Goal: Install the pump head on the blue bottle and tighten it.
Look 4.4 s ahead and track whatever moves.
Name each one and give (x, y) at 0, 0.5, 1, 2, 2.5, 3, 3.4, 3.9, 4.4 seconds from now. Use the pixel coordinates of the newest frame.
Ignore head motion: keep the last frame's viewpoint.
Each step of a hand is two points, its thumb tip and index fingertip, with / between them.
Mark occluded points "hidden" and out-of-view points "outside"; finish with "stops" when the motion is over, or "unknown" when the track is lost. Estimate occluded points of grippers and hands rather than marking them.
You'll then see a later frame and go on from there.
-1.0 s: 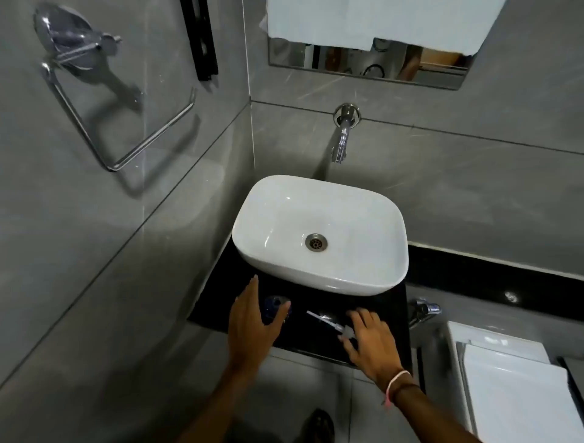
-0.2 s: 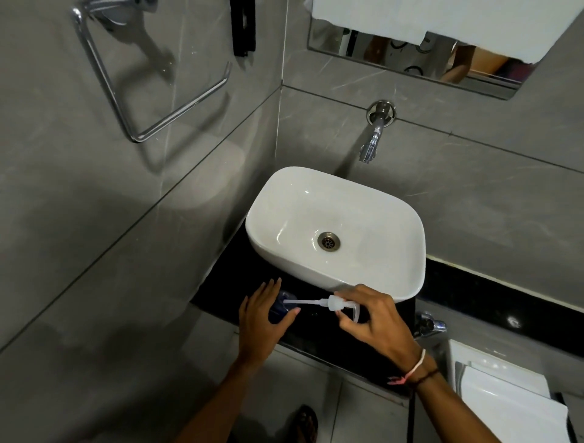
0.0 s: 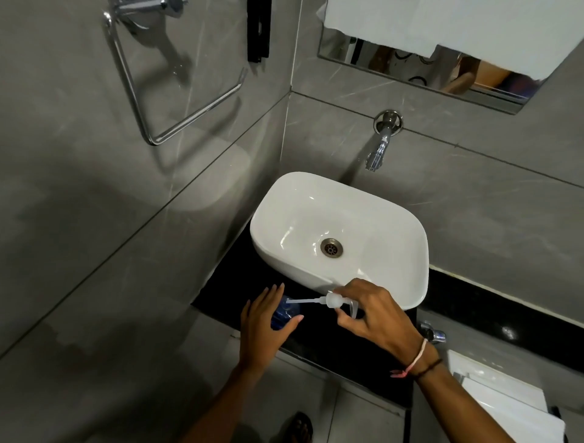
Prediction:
white pump head with tube: (333, 301) (291, 301) (288, 301) (289, 299) (289, 298) (289, 298) (288, 301) (288, 303) (277, 296)
left hand: (301, 318)/(281, 286) (299, 316)/(279, 291) (294, 320)/(277, 293) (292, 326)/(277, 294) (291, 327)/(279, 293) (290, 327)/(279, 295) (299, 321)/(278, 295) (294, 326)/(278, 298) (288, 317)/(271, 291)
right hand: (338, 310)/(332, 298) (298, 299)/(291, 293) (283, 313)/(295, 303) (278, 311)/(285, 295) (282, 308)/(282, 293) (280, 305)/(285, 292) (290, 300)/(289, 287) (284, 311)/(280, 288) (310, 295)/(327, 266)

